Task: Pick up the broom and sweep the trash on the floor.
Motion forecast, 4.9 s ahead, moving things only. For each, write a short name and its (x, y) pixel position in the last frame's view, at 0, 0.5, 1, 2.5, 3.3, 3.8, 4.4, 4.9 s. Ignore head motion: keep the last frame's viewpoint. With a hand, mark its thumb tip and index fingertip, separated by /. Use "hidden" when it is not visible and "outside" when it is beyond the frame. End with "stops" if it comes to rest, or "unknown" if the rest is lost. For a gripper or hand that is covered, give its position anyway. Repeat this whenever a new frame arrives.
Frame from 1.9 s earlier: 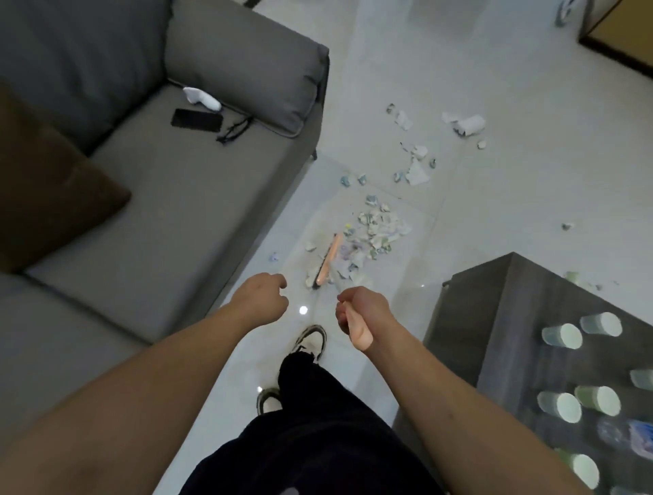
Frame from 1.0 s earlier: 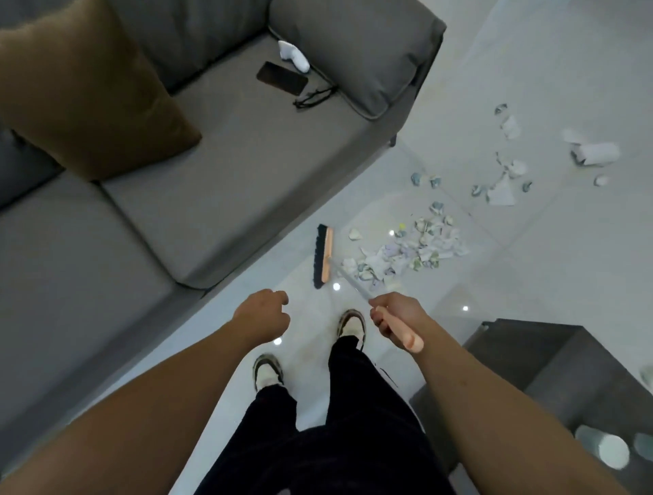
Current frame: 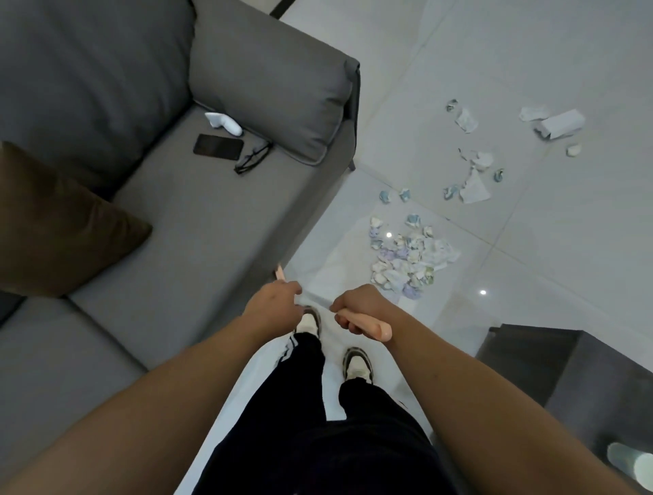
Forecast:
peach broom with white shaft: (319, 304) (350, 239) (355, 219) (437, 231) (478, 113) (479, 117) (516, 42) (502, 65)
pile of crumpled paper scraps: (410, 258) (410, 258) (410, 258) (410, 258) (481, 169) (490, 152) stops
left hand: (297, 301)/(299, 286) (282, 257)/(286, 246) (310, 219)/(315, 212) (457, 147)/(464, 158) (456, 113)/(462, 124) (454, 78)/(459, 87) (456, 58)/(459, 66) (476, 48)/(476, 53)
right hand: (335, 309)/(338, 315) (352, 256)/(355, 256) (364, 233)/(364, 239) (421, 218)/(420, 217) (459, 115)/(456, 119) (455, 113)/(460, 105) (500, 48)/(499, 48) (511, 77)/(510, 78)

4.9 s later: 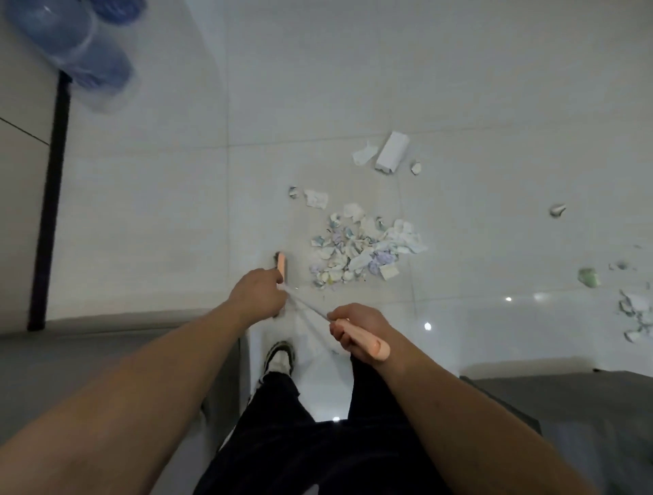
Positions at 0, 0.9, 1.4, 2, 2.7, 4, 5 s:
peach broom with white shaft: (313, 309) (484, 263) (317, 185) (377, 176) (368, 83) (595, 53) (591, 113)
pile of crumpled paper scraps: (360, 248) (480, 219) (476, 222) (476, 222) (476, 222) (476, 222) (513, 235)
small white box: (392, 152) (392, 152) (392, 152) (392, 152) (392, 152) (567, 187) (549, 216)
left hand: (275, 290)/(279, 276) (366, 247)/(368, 234) (282, 206)/(288, 195) (281, 161)/(292, 157) (323, 88)/(329, 86) outside/(589, 6) outside/(651, 67)
right hand: (330, 319)/(331, 322) (475, 290)/(484, 286) (334, 197)/(334, 202) (368, 206)/(372, 199) (371, 96)/(374, 100) (562, 55)/(563, 54) (582, 109)/(583, 112)

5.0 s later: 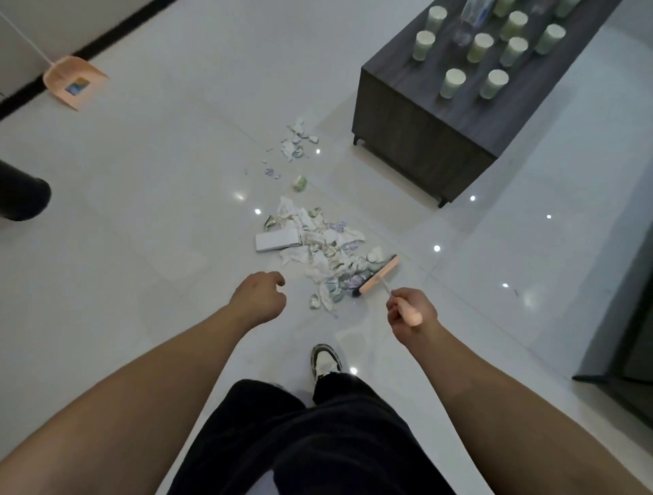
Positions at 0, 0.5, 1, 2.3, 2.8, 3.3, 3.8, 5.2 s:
peach broom with white shaft: (388, 290) (334, 248) (214, 140) (227, 29) (179, 50) (146, 6) (137, 60) (179, 57)
pile of crumpled paper scraps: (326, 252) (317, 249) (310, 237) stops
left hand: (274, 290)/(280, 277) (248, 222)/(259, 214) (132, 140)/(148, 134) (165, 6)/(180, 13) outside/(189, 9) outside (152, 9)/(170, 22) (225, 37)/(241, 52)
right hand: (391, 299)/(395, 296) (334, 260)/(334, 258) (211, 161)/(209, 159) (221, 46)/(214, 41) (159, 56)/(156, 54) (127, 16)/(125, 20) (119, 71)/(115, 60) (153, 59)/(151, 56)

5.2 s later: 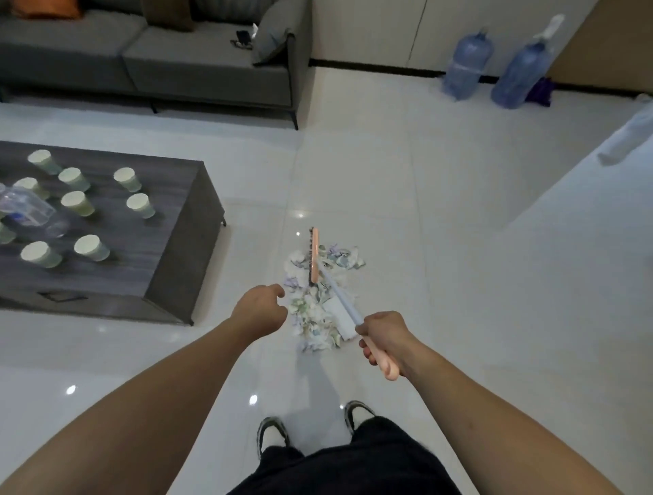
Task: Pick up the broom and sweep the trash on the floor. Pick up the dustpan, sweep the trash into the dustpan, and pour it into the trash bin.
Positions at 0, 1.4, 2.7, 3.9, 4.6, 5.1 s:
peach broom with white shaft: (344, 301) outside outside outside outside (338, 382)
peach long-handled dustpan: outside outside outside outside outside (239, 376)
left hand: (279, 304)/(280, 290) outside unknown
right hand: (361, 333)/(361, 335) outside outside outside outside (344, 410)/(347, 412)

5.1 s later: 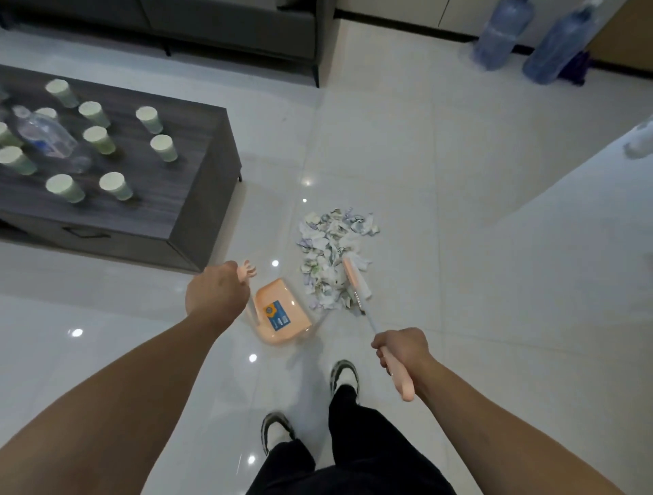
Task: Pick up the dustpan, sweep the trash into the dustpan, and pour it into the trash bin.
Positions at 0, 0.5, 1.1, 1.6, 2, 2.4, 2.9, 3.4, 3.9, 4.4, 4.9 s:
peach broom with white shaft: (371, 324) (402, 253) (376, 275) (331, 294) (337, 298) (328, 311) (316, 317) (282, 380) outside outside outside
peach long-handled dustpan: (278, 310) (305, 250) (308, 241) (283, 257) (267, 271) (278, 282) (268, 293) (217, 326) outside outside outside
pile of crumpled paper scraps: (334, 255) (334, 255) (334, 255) (306, 223) (293, 237) (286, 271) (275, 284) (233, 308) (362, 493) outside outside
small white box: (360, 282) (360, 282) (339, 286) (304, 304) (307, 300) (295, 304) (288, 308) (312, 285) (412, 367) outside outside
left hand: (242, 277)/(233, 283) (276, 227)/(268, 226) (288, 222)/(279, 221) (262, 235)/(252, 235) (233, 248)/(224, 250) (236, 265)/(227, 271) (221, 269)/(210, 272) (171, 269)/(163, 269) (299, 435)/(283, 420) outside outside
right hand: (376, 349)/(378, 351) (398, 271)/(402, 268) (387, 303)/(386, 303) (345, 321)/(342, 320) (347, 325)/(348, 324) (333, 340)/(335, 338) (329, 353)/(330, 355) (281, 425)/(283, 427) outside outside outside

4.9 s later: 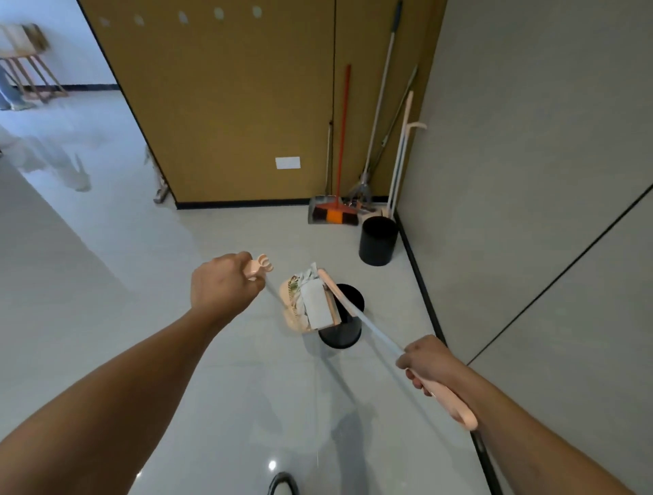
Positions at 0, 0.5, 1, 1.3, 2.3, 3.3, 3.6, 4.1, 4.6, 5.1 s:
peach broom with white shaft: (380, 335) (378, 299) (375, 308) (380, 320) (395, 328) (382, 331) (381, 331) (374, 323) (352, 301) (323, 313)
peach long-handled dustpan: (304, 303) (304, 263) (297, 254) (296, 259) (313, 264) (305, 265) (312, 262) (307, 254) (270, 247) (256, 260)
pile of crumpled paper scraps: (304, 289) (325, 269) (320, 263) (319, 266) (327, 277) (339, 303) stops
small white box: (316, 304) (315, 270) (308, 261) (308, 266) (330, 279) hidden hidden hidden hidden hidden
left hand: (258, 274)/(244, 278) (277, 256)/(270, 254) (280, 245)/(272, 243) (276, 253)/(269, 251) (291, 265)/(287, 264) (285, 274)/(288, 271) (287, 278)/(289, 273) (271, 278)/(274, 270) (242, 252)/(234, 251) (210, 247)/(201, 253)
right hand: (404, 369)/(407, 369) (387, 331)/(392, 329) (387, 337)/(392, 335) (395, 347)/(398, 350) (405, 359)/(407, 361) (393, 362)/(395, 363) (391, 363)/(395, 364) (382, 352)/(385, 354) (358, 331)/(360, 330) (333, 337)/(335, 337)

